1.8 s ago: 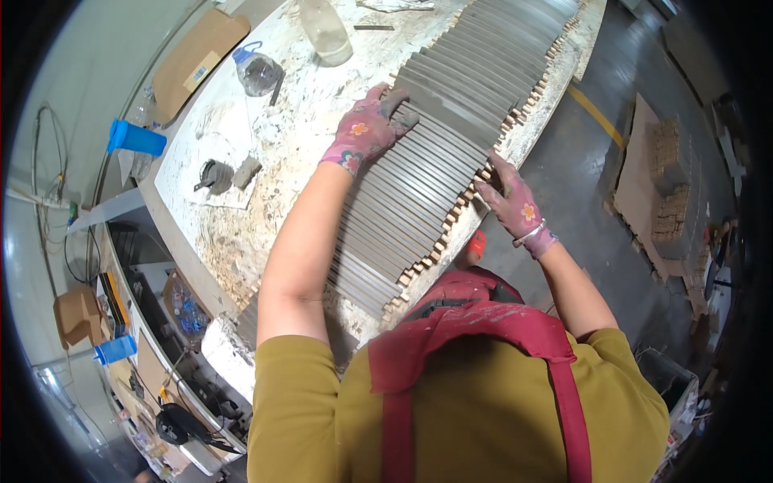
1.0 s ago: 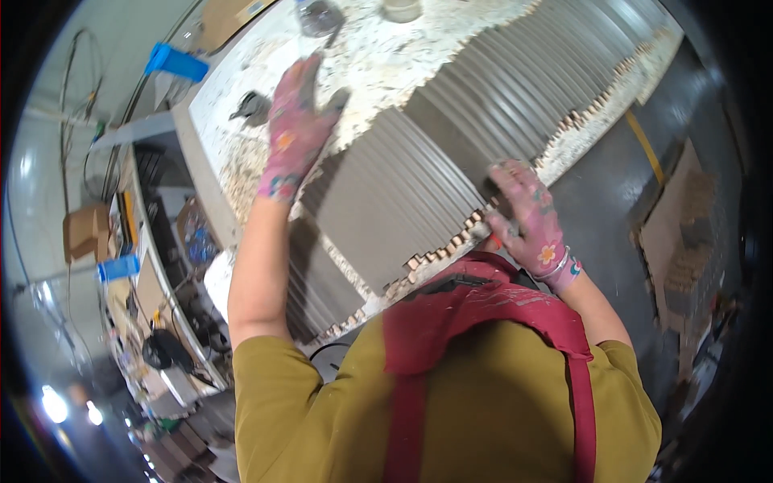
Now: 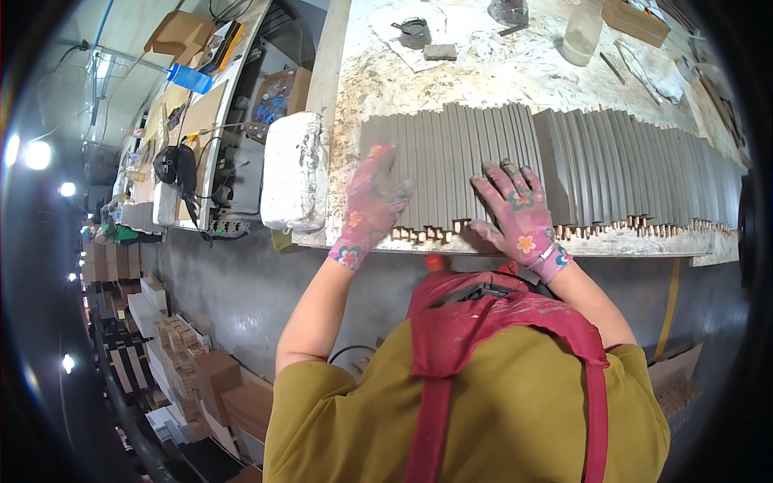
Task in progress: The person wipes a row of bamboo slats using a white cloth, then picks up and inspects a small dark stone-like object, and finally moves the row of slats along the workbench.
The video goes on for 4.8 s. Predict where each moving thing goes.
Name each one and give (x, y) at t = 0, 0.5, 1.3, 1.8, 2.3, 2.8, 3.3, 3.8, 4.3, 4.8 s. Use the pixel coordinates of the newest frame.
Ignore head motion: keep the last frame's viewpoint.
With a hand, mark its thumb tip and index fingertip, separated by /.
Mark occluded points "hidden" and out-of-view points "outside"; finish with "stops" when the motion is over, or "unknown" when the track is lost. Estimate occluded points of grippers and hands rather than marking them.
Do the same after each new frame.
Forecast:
row of grey slats: (531, 169) (510, 172) (510, 182) (504, 181) (496, 188) (510, 185) (508, 180) (481, 171) (488, 171) (489, 171)
left hand: (406, 186)/(391, 150) (404, 127)/(409, 105) (410, 132)/(427, 112) (512, 119)/(534, 95) (501, 163)/(521, 137) (525, 144)/(546, 110) (437, 192)/(467, 156) (334, 154)/(351, 117) (354, 146)/(354, 136) (348, 156)/(357, 141)
right hand: (477, 225)/(481, 180) (392, 258)/(366, 221) (384, 267)/(391, 247) (525, 250)/(559, 245) (491, 229)/(521, 214) (488, 228)/(517, 200) (486, 223)/(513, 196) (391, 244)/(385, 215) (359, 245)/(352, 217) (356, 239)/(355, 214)

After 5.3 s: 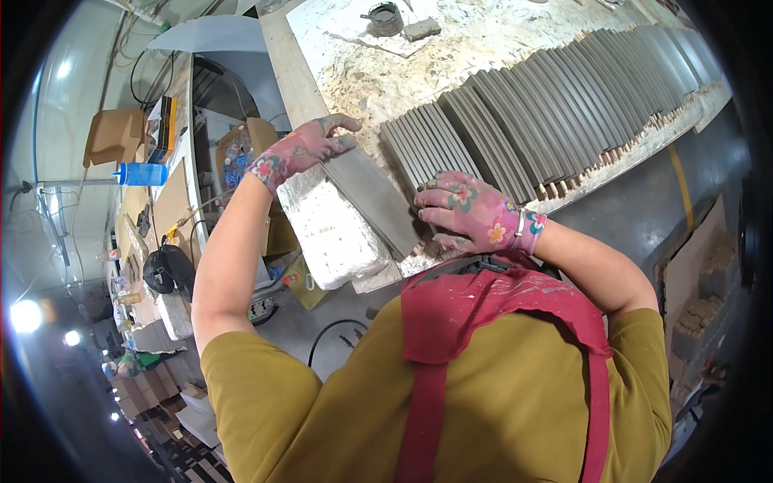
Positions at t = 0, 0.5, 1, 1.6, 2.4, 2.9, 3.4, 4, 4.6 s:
row of grey slats: (537, 123) (548, 119) (538, 125) (530, 142) (539, 132) (536, 133) (561, 129) (594, 103) (614, 90)
single grey slat: (374, 199) (407, 199) (406, 200) (392, 215) hidden hidden hidden hidden hidden
left hand: (340, 153)/(355, 136) (381, 137)/(390, 143) (390, 135)/(397, 106) (404, 116)/(406, 112) (456, 122)/(455, 98) (481, 91)/(468, 61) (521, 98)/(511, 62) (544, 77)/(540, 49) (557, 70)/(551, 41)
right hand: (441, 242)/(429, 217) (444, 244)/(429, 220) (506, 246)/(508, 226) (445, 284)/(427, 267) (493, 248)/(493, 243) (505, 234)/(504, 234) (545, 216)/(541, 215) (562, 192)/(556, 192) (599, 173)/(598, 179)

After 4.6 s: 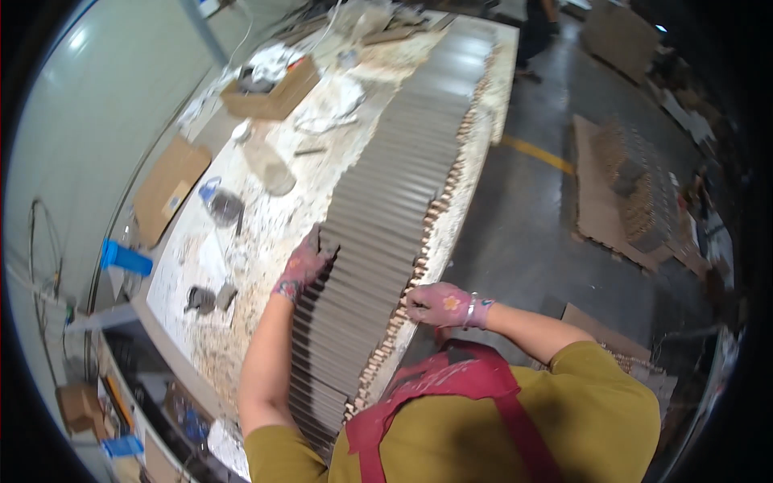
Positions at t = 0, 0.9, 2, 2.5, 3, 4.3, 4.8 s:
row of grey slats: (380, 223) (395, 200) (340, 307) (334, 332) (361, 248) (425, 131) (427, 146)
left hand: (330, 252)/(314, 224) (362, 182)/(349, 177) (363, 402)/(335, 387) (336, 455)/(312, 445) (318, 459)/(285, 447) (404, 96)/(393, 102) (424, 98)/(408, 85)
right hand: (409, 315)/(416, 313) (434, 254)/(431, 256) (277, 365)/(260, 347) (259, 414)/(242, 405) (282, 396)/(246, 381) (460, 107)/(471, 98) (457, 115)/(468, 98)

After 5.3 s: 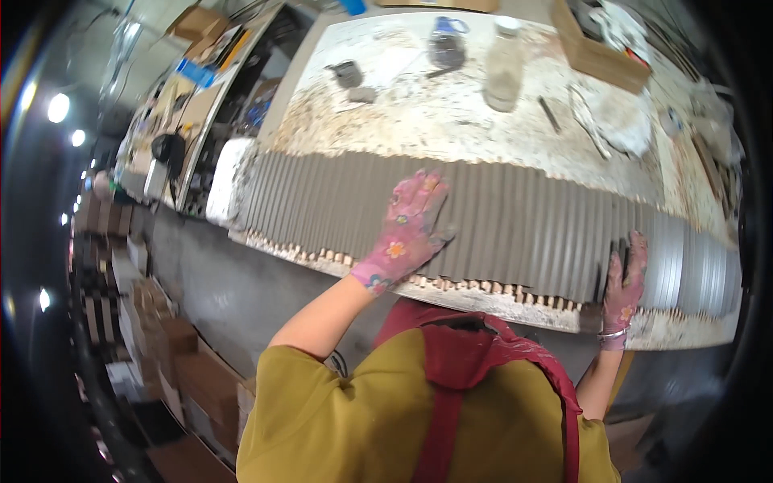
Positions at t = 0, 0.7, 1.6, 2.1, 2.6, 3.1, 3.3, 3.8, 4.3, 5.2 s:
row of grey slats: (495, 227) (414, 222) (392, 213) stops
grey stone-like sponge block: (361, 95) (361, 95) (394, 82) (384, 84) (350, 68) (338, 62) (343, 69) (351, 71) (349, 71) (362, 67)
small metal spatula: (331, 68) (331, 68) (331, 68) (351, 72) (343, 66) (329, 67) (328, 68) (342, 67) (342, 68) (352, 67)
left hand: (447, 229)/(444, 186) (331, 266)/(336, 239) (299, 100)/(308, 98) (348, 69)/(348, 73) (330, 61)/(335, 64) (319, 64)/(322, 68) (313, 67)/(316, 69) (322, 74)/(331, 78) (326, 79)/(330, 78) (338, 77)/(345, 77)
right hand: (618, 257)/(634, 234) (366, 198)/(366, 163) (407, 75)/(399, 87) (386, 79)/(393, 84) (354, 73)/(360, 62) (337, 68)/(346, 60) (338, 79)/(353, 71) (357, 63)/(348, 70) (359, 60)/(351, 67) (376, 62)/(365, 69)

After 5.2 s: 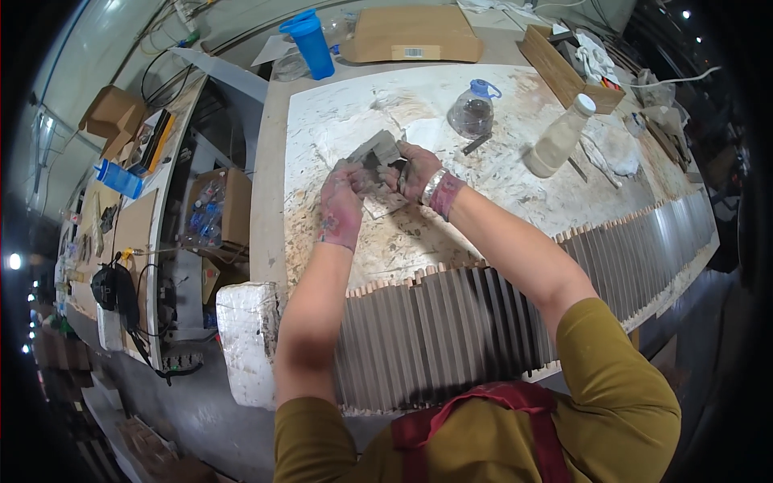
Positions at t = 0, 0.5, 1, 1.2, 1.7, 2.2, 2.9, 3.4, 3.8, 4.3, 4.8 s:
grey stone-like sponge block: (384, 149) (378, 150) (386, 138) (372, 144) (350, 152) (374, 125) (387, 156) (378, 145) (393, 140) (420, 150) (431, 209)
small metal spatula: (365, 150) (362, 156) (355, 157) (356, 157) (332, 159) (359, 156) (365, 150) (364, 144) (361, 154) hidden hidden
left hand: (347, 166)/(359, 165) (349, 171)/(361, 168) (343, 169)/(341, 160) (356, 169)/(348, 157) (322, 166)/(322, 165) (359, 168)/(346, 151) (361, 162)/(352, 146) (359, 156)/(354, 139) (351, 162)/(349, 149) (374, 154)/(361, 147) (332, 216)/(321, 220)
right hand: (396, 139)/(383, 150) (391, 140)/(379, 152) (398, 132)/(387, 144) (379, 134)/(376, 144) (351, 163)/(357, 146) (380, 130)/(376, 129) (392, 157)/(392, 151) (385, 150)/(385, 143) (403, 131)/(397, 143) (433, 144)/(421, 159) (447, 206)/(433, 212)

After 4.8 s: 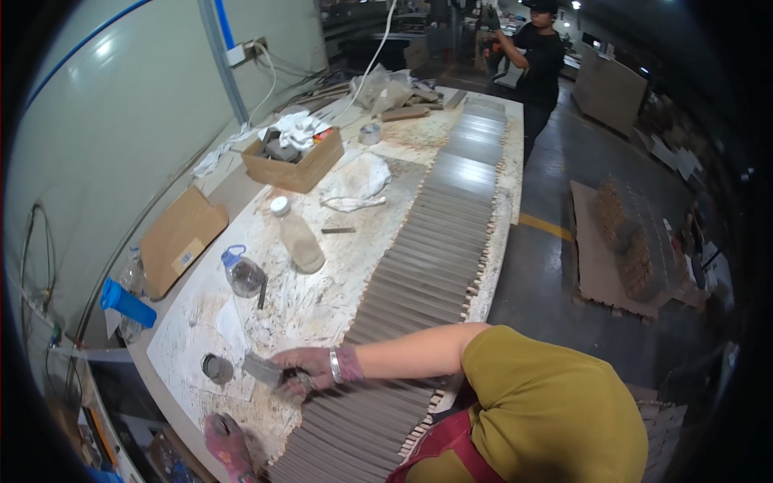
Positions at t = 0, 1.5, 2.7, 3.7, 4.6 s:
grey stone-like sponge block: (262, 369) (329, 392) (555, 303) (557, 314) (495, 333)
left hand: (226, 419)/(223, 426) (319, 456)/(291, 441) (455, 361)/(444, 332) (452, 362)/(436, 331) (473, 366)/(456, 343)
right hand: (268, 359)/(266, 370) (337, 386)/(333, 393) (561, 299)/(553, 307) (562, 309)/(559, 315) (504, 326)/(491, 334)

